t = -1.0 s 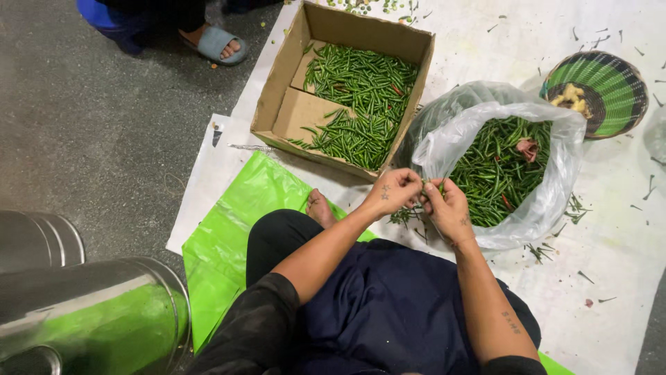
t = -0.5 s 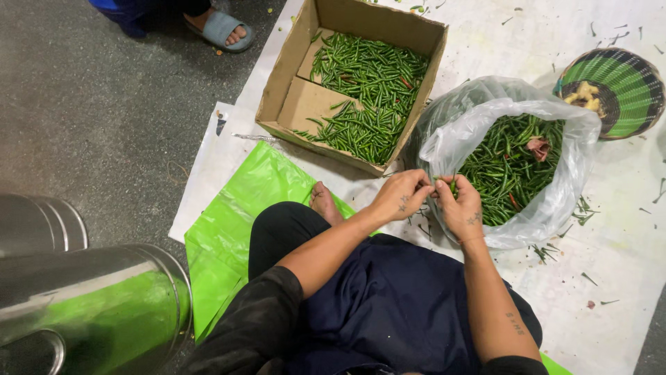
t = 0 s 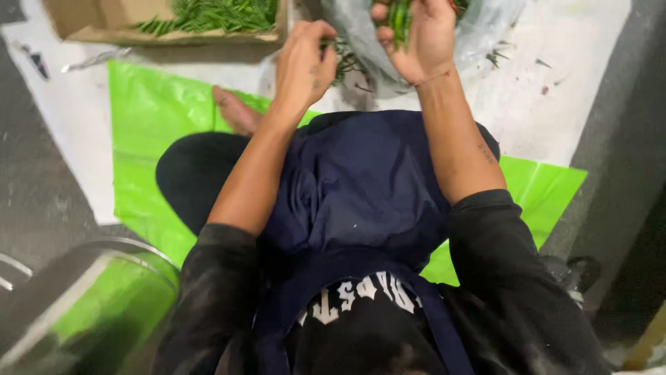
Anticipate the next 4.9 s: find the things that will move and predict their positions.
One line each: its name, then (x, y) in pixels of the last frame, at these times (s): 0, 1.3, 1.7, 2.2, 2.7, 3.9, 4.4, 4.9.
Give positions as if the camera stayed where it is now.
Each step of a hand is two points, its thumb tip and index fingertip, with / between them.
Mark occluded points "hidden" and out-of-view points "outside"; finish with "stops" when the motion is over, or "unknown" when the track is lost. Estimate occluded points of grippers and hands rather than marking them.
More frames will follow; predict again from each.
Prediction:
handful of green chilies: (400, 19) (361, 30) (363, 42) (355, 62) (347, 44) hidden hidden hidden
left hand: (331, 49)/(331, 35) (334, 25)/(333, 29) (317, 32)/(324, 30) (356, 68)/(354, 56) (333, 34)/(332, 31) (348, 59)/(351, 52) (343, 44)/(343, 38) (349, 50)/(346, 31)
right hand: outside (349, 30)/(349, 30) (350, 51)/(347, 53) (347, 75)/(335, 72) (351, 58)/(346, 64) unknown

